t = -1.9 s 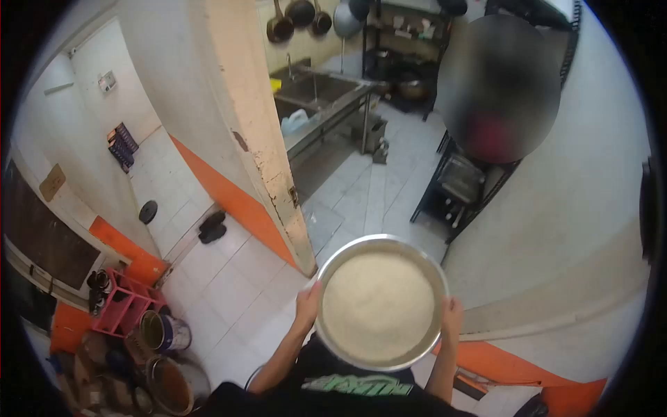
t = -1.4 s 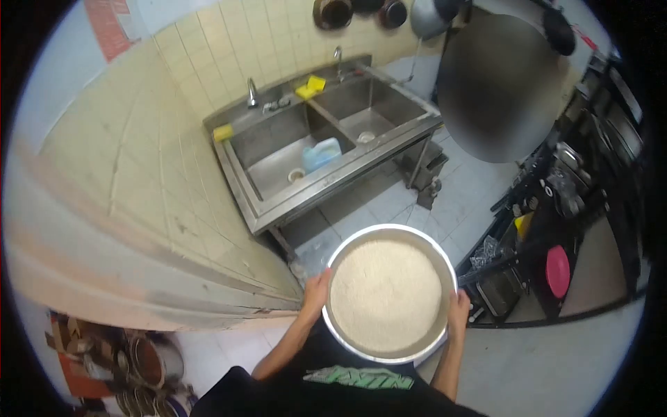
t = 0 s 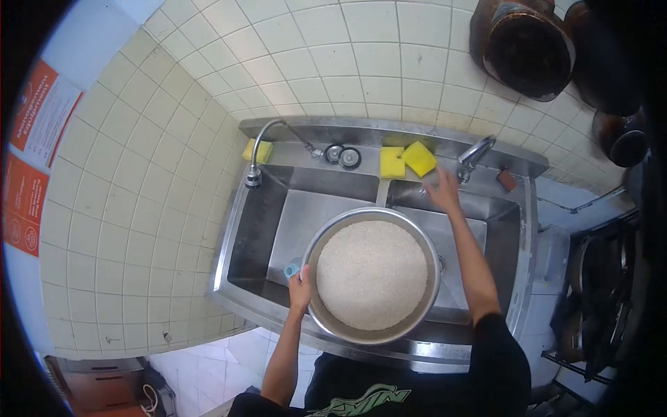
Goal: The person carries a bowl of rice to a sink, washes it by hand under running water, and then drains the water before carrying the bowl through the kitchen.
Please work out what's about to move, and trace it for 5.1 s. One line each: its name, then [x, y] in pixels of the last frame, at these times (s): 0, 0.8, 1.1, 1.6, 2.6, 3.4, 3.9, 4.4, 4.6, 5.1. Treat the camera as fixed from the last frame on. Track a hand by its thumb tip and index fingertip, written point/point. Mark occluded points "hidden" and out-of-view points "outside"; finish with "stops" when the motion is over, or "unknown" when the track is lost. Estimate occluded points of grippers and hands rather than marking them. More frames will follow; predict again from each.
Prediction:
metal bowl of rice: [371, 275] [373, 270] [384, 223] [389, 186] stops
left hand: [307, 267]/[310, 273] [308, 255]/[310, 263] [323, 205]/[319, 215] [361, 220]/[368, 217] [495, 389]/[494, 385] [527, 342]/[525, 343] [510, 394]/[504, 393] [547, 343]/[546, 340] [559, 322]/[559, 321] [554, 327]/[554, 324]
right hand: [426, 186]/[438, 168] [427, 268]/[451, 246] [446, 214]/[471, 203] [462, 222]/[470, 214] outside [554, 376]/[553, 374] [563, 260]/[560, 261] [504, 217]/[503, 218] [501, 212]/[500, 213] [496, 220]/[496, 219]

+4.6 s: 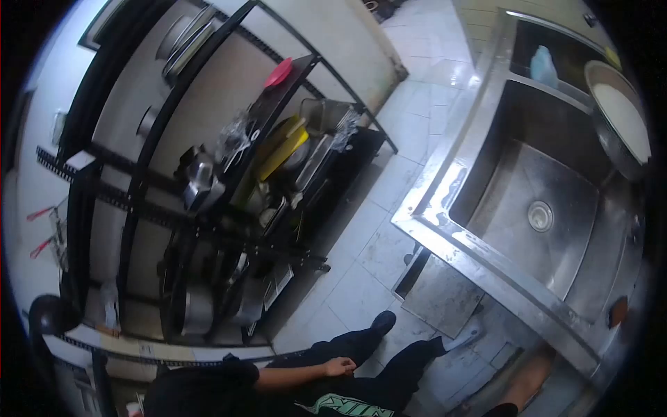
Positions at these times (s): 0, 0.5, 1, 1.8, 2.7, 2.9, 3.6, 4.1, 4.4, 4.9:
left hand: [354, 366]/[355, 368] [360, 353]/[361, 356] [348, 335]/[350, 338] [339, 198]/[343, 201] [411, 96]/[413, 101] [446, 69]/[448, 73] unknown
right hand: [540, 355]/[537, 356] [538, 343]/[536, 346] [503, 362]/[502, 364] [375, 358]/[370, 357] [472, 188]/[479, 192] [531, 177]/[537, 179] [635, 156]/[637, 158] [639, 183]/[635, 180] [637, 177]/[632, 169] [632, 159]/[637, 179]

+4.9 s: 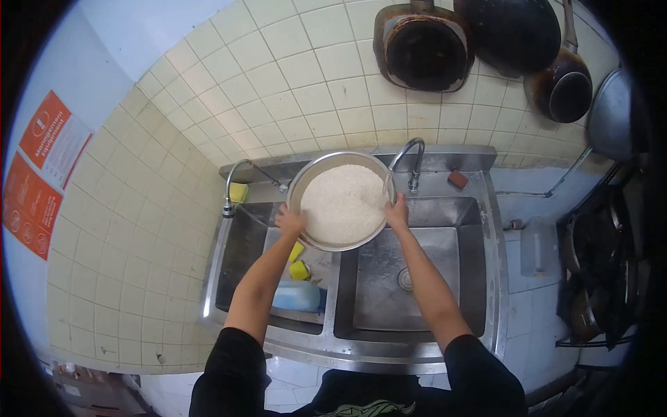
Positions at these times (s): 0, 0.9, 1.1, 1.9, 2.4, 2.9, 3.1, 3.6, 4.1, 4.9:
left hand: [304, 211]/[286, 205] [302, 209]/[296, 210] [301, 209]/[296, 212] [301, 209]/[297, 210] [301, 208]/[298, 210] [302, 209]/[298, 210] [301, 208]/[297, 210] [302, 208]/[299, 210] [302, 207]/[299, 210] [304, 198]/[293, 197]
right hand: [387, 203]/[396, 195] [368, 209]/[375, 204] [371, 198]/[373, 186] [370, 196]/[372, 190] [362, 200]/[369, 186] [373, 200]/[374, 188] [374, 201]/[377, 201] [362, 191]/[366, 184] [367, 195]/[371, 183] [373, 203]/[374, 205]

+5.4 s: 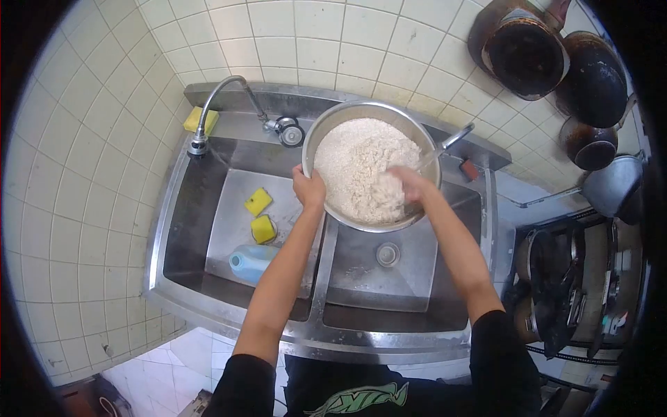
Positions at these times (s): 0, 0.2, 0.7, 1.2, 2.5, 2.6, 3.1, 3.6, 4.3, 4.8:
left hand: [313, 169]/[304, 165] [313, 170]/[304, 167] [313, 168]/[303, 165] [315, 163]/[308, 159] [320, 145]/[312, 139] [324, 138]/[310, 128] [323, 180]/[306, 170] [321, 172]/[307, 159] [324, 151]/[315, 138] [323, 149]/[315, 135]
right hand: [384, 169]/[385, 170] [393, 162]/[399, 148] [395, 163]/[401, 149] [399, 173]/[398, 159] [394, 155]/[395, 142] [393, 169]/[398, 141] [400, 156]/[393, 159] [399, 149]/[395, 153] [400, 177]/[405, 152] [396, 180]/[406, 169]

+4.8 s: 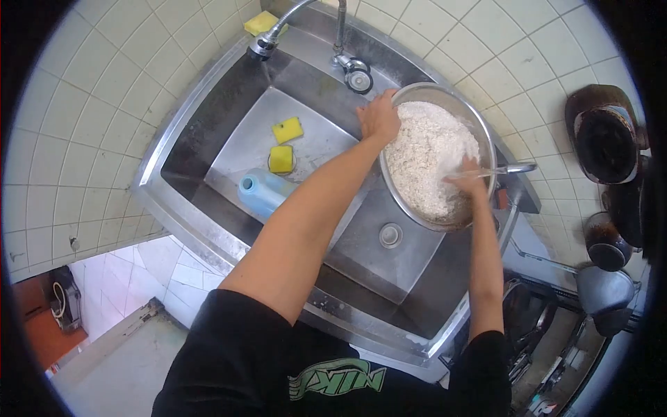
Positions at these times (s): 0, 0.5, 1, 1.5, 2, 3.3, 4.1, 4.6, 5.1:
left hand: [396, 110]/[394, 93] [407, 103]/[396, 80] [392, 127]/[380, 129] [393, 124]/[381, 124] [394, 123]/[380, 125] [405, 103]/[390, 101] [394, 154]/[378, 146] [403, 104]/[391, 98] [403, 103]/[390, 97]
right hand: [443, 174]/[453, 168] [440, 171]/[458, 140] [465, 155]/[451, 157] [461, 158]/[462, 149] [459, 153]/[465, 145] [444, 166]/[450, 159] [439, 166]/[441, 163] [448, 175]/[463, 155] [444, 170]/[463, 154]

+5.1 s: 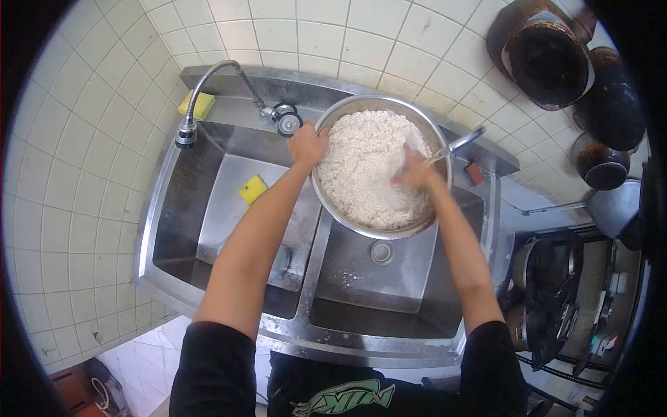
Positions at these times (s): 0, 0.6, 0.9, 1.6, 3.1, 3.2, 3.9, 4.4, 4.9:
left hand: [325, 131]/[313, 130] [329, 119]/[315, 115] [330, 118]/[313, 113] [433, 147]/[438, 145] [333, 315]/[337, 312] [334, 316]/[337, 313] [314, 191]/[315, 192] [308, 174]/[298, 168] [310, 132]/[306, 126]
right hand: [393, 175]/[409, 150] [389, 180]/[399, 159] [405, 145]/[399, 153] [445, 153]/[434, 152] [389, 320]/[402, 305] [387, 324]/[398, 308] [420, 327]/[423, 318] [429, 238]/[435, 226] [415, 212]/[445, 201]

